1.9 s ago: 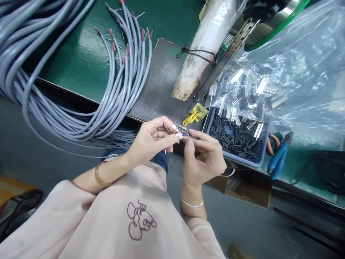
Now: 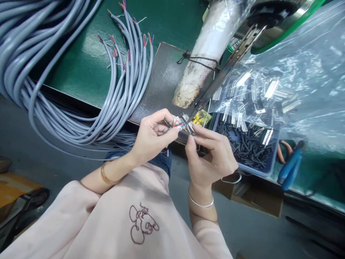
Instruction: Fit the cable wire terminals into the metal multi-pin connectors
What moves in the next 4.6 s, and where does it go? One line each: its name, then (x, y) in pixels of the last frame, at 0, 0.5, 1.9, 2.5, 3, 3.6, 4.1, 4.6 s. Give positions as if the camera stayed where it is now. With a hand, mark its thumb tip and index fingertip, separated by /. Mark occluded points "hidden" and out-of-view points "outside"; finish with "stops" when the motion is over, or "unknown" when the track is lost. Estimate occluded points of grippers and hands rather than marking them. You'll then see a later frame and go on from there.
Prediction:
thin silver solder wire: (206, 119) (207, 114) (206, 117) (204, 113) (206, 114) stops
left hand: (187, 130)/(173, 130) (185, 130)/(173, 129) (183, 136)/(175, 134) (183, 129)/(175, 129) (184, 132)/(174, 131) (188, 131)/(174, 129) (188, 130)/(177, 129) (184, 135)/(176, 134)
right hand: (188, 136)/(188, 140) (187, 135)/(188, 141) (189, 137)/(190, 144) (186, 132)/(187, 139) (188, 134)/(189, 142) (187, 134)/(189, 142) (189, 133)/(190, 142) (187, 136)/(190, 147)

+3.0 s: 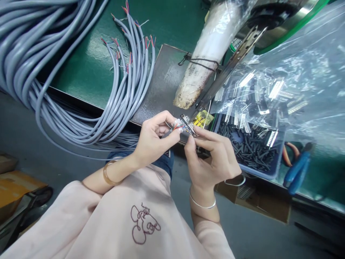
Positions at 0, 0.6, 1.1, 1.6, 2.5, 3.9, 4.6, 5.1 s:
metal multi-pin connector: (188, 125) (188, 125) (189, 123) (187, 128) (197, 149) (193, 146) (193, 149) (185, 153)
grey cable with coloured wire ends: (170, 130) (171, 129) (171, 128) (170, 133) (178, 151) (176, 154) (179, 152) (172, 150)
left hand: (185, 133)/(175, 131) (189, 132)/(175, 130) (189, 131)/(178, 129) (185, 135)/(177, 134) (188, 161)/(181, 147) (185, 159)/(186, 150) (190, 164)/(187, 154) (188, 159)/(175, 152)

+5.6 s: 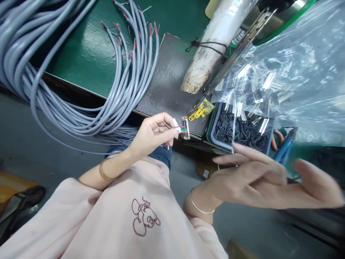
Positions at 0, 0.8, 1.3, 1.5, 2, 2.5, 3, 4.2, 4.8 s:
metal multi-pin connector: (185, 128) (192, 117) (192, 109) (192, 107) (194, 104) (191, 111) (190, 119) (194, 109) (194, 110)
grey cable with coloured wire ends: (172, 130) (179, 123) (178, 115) (177, 115) (177, 113) (176, 118) (176, 125) (178, 115) (177, 114)
thin silver solder wire: (234, 129) (211, 104) (213, 99) (214, 98) (209, 101) (207, 105) (204, 109) hidden hidden
left hand: (185, 133)/(174, 129) (191, 126)/(182, 124) (190, 117)/(181, 114) (190, 116)/(180, 113) (191, 112)/(181, 110) (190, 119)/(180, 117) (195, 130)/(181, 125) (189, 116)/(182, 113) (192, 115)/(182, 113)
right hand: (228, 157)/(222, 150) (193, 129)/(196, 132) (195, 123)/(195, 132) (196, 121)/(196, 129) (194, 120)/(193, 126) (192, 124)/(192, 130) (188, 128)/(190, 131) (196, 124)/(197, 127) (195, 124)/(198, 128)

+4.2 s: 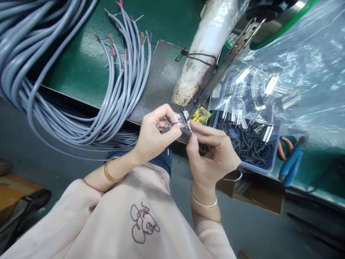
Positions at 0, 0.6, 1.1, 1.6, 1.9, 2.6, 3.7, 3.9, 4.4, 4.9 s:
metal multi-pin connector: (186, 121) (186, 122) (185, 122) (187, 118) (187, 118) (183, 123) (185, 119) (187, 120) (183, 124) (185, 150)
grey cable with coloured wire ends: (170, 127) (169, 127) (168, 126) (168, 125) (168, 123) (166, 129) (168, 127) (168, 127) (167, 128) (162, 152)
thin silver solder wire: hidden hidden hidden hidden hidden hidden hidden hidden (206, 111) (215, 133)
left hand: (181, 128)/(174, 125) (184, 128)/(173, 125) (181, 129)/(173, 125) (183, 126)/(174, 122) (183, 126)/(175, 122) (180, 132)/(172, 128) (181, 129)/(175, 126) (183, 128)/(176, 126) (181, 130)/(174, 129) (184, 152)/(169, 145)
right hand: (189, 136)/(190, 140) (189, 136)/(191, 141) (187, 137)/(188, 141) (188, 132)/(190, 137) (187, 132)/(189, 135) (183, 138)/(186, 140) (186, 133)/(188, 141) (187, 131)/(187, 137) (182, 135)/(183, 141) (193, 167)/(195, 178)

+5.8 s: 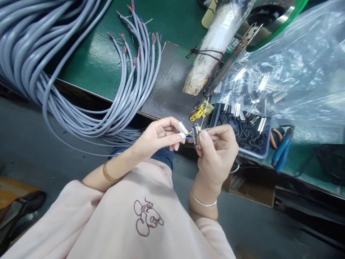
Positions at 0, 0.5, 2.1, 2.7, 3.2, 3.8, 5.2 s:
metal multi-pin connector: (197, 136) (200, 135) (195, 126) (192, 117) (197, 109) (195, 112) (193, 111)
grey cable with coloured wire ends: (180, 136) (177, 138) (167, 142) (176, 122) (179, 115) (178, 118) (176, 119)
thin silver solder wire: (205, 112) (216, 119) hidden (213, 106) (212, 105) (211, 104) hidden
left hand: (193, 138)/(181, 134) (189, 144)/(183, 131) (193, 129)/(179, 130) (191, 122)/(179, 121) (191, 113)/(186, 113) (192, 116)/(186, 117) (188, 120)/(185, 122)
right hand: (199, 130)/(204, 139) (222, 137)/(225, 142) unknown

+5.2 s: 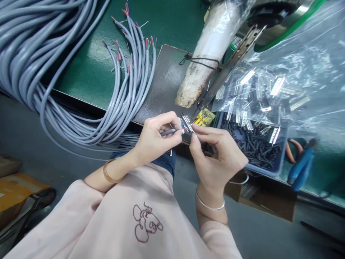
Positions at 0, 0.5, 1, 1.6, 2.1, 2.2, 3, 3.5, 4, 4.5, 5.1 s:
metal multi-pin connector: (187, 124) (182, 165) (187, 161) (190, 167) (193, 180) (192, 169) (184, 140) (187, 128) (188, 118) (190, 117) (187, 120)
grey cable with coloured wire ends: (169, 132) (165, 159) (170, 154) (177, 156) (177, 159) (175, 159) (167, 146) (168, 136) (168, 127) stops
thin silver solder wire: hidden hidden hidden (200, 132) (198, 132) (201, 133) (200, 131) (199, 123) (202, 115) hidden hidden
small black heat-shrink sleeve: hidden hidden hidden (191, 152) (181, 152) (183, 154) hidden hidden hidden hidden hidden
left hand: (182, 134)/(178, 136) (171, 166)/(174, 157) (179, 157)/(177, 152) (182, 162)/(183, 161) (187, 173)/(185, 151) (187, 167)/(183, 150) (189, 157)/(177, 150) (183, 137)/(175, 137) (183, 126)/(178, 126) (183, 126)/(177, 127) (180, 128)/(177, 131)
right hand: (192, 135)/(191, 138) (243, 132)/(246, 142) (260, 138)/(260, 141) (197, 148)/(195, 155) (180, 154)/(187, 167) (187, 154)/(190, 158) (193, 146)/(191, 145) (197, 143)/(199, 145) (196, 134)/(197, 139) (195, 129)/(193, 129) (190, 130)/(191, 134)

